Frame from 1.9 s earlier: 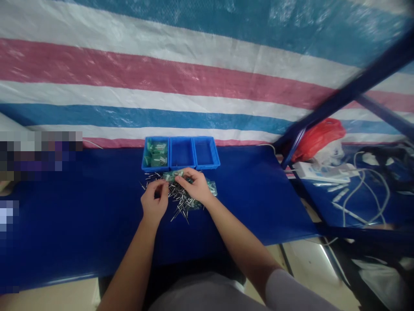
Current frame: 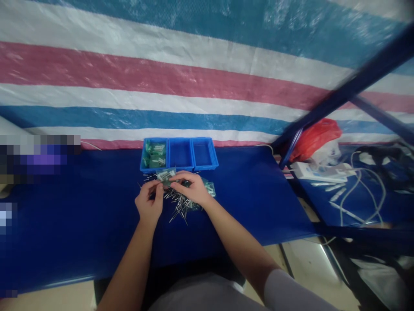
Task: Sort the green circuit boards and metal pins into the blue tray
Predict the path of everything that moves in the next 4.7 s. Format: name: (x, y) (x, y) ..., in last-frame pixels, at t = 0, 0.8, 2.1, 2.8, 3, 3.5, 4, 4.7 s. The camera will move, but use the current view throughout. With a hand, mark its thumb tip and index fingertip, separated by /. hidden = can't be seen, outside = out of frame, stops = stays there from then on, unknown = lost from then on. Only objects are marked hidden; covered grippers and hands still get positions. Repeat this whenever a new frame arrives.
green circuit board: (166, 175) (141, 159) (151, 158) (155, 158) (155, 158) (155, 158) (155, 158) hidden
green circuit board: hidden (194, 203) (194, 203) (194, 203) (195, 201) (184, 182) (184, 193) (175, 175)
left hand: (162, 186)/(159, 181) (132, 166)/(128, 164) (146, 158)/(144, 156) (187, 196)/(188, 190) (195, 208)/(197, 199) (181, 189)/(182, 185) (173, 195)/(173, 193) (166, 173)/(165, 171)
right hand: (171, 184)/(170, 180) (174, 179)/(172, 179) (174, 178)/(171, 178) (186, 166)/(183, 166) (189, 163)/(186, 164) (187, 165)/(186, 165) (186, 165)/(184, 166) (178, 177)/(178, 173)

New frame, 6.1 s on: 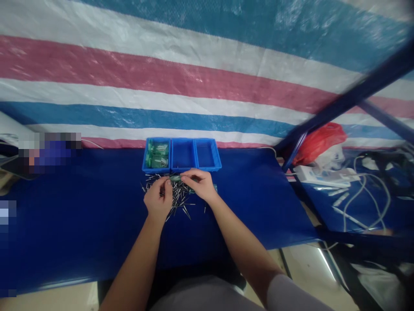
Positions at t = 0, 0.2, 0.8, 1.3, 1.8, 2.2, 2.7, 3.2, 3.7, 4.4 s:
green circuit board: (175, 178) (175, 177) (175, 175) (177, 177) (177, 180) (176, 175) (177, 179) (177, 177) (176, 170) (178, 178)

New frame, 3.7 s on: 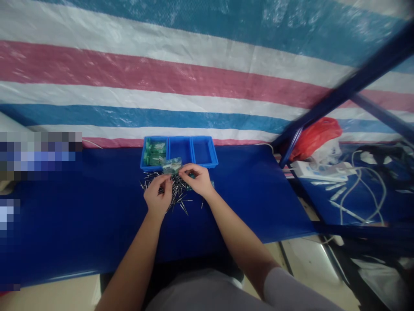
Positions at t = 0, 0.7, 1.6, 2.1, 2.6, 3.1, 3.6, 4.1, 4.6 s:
green circuit board: (172, 167) (174, 175) (173, 172) (175, 176) (174, 176) (174, 171) (176, 173) (175, 175) (167, 169)
left hand: (169, 181)/(170, 177) (172, 181)/(168, 171) (168, 183)/(169, 179) (173, 182)/(169, 173) (170, 181)/(170, 177) (171, 182)/(170, 177) (169, 182)/(167, 178) (169, 181)/(170, 176) (162, 176)/(161, 173)

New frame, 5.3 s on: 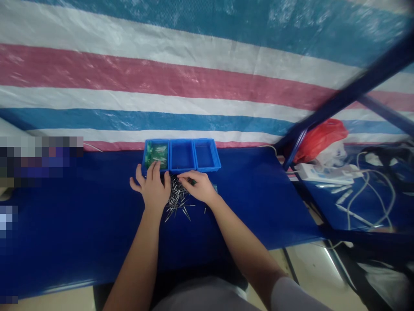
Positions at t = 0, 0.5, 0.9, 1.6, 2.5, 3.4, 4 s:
green circuit board: hidden hidden hidden (201, 184) (196, 181) stops
left hand: (167, 173)/(160, 162) (171, 165)/(165, 155) (172, 169)/(166, 159) (217, 209)/(215, 193) (208, 193)/(208, 189) (208, 193)/(211, 190) (187, 175)/(185, 171)
right hand: (181, 179)/(177, 178) (183, 176)/(178, 175) (186, 174)/(182, 172) (213, 156)/(207, 158) (211, 156)/(206, 158) (210, 157)/(206, 159) (204, 160)/(199, 162)

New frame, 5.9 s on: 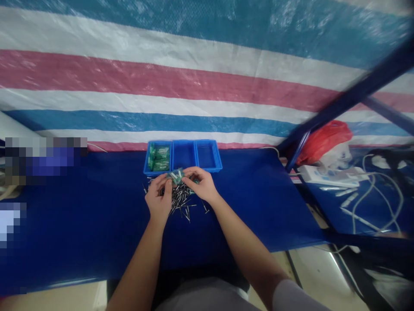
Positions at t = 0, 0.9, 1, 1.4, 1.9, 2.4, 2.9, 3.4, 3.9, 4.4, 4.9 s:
left hand: (171, 182)/(165, 175) (168, 185)/(170, 181) (169, 184)/(169, 179) (171, 182)/(168, 178) (168, 183)/(169, 178) (169, 183)/(163, 177) (170, 184)/(167, 177) (175, 184)/(173, 179) (171, 183)/(169, 180) stops

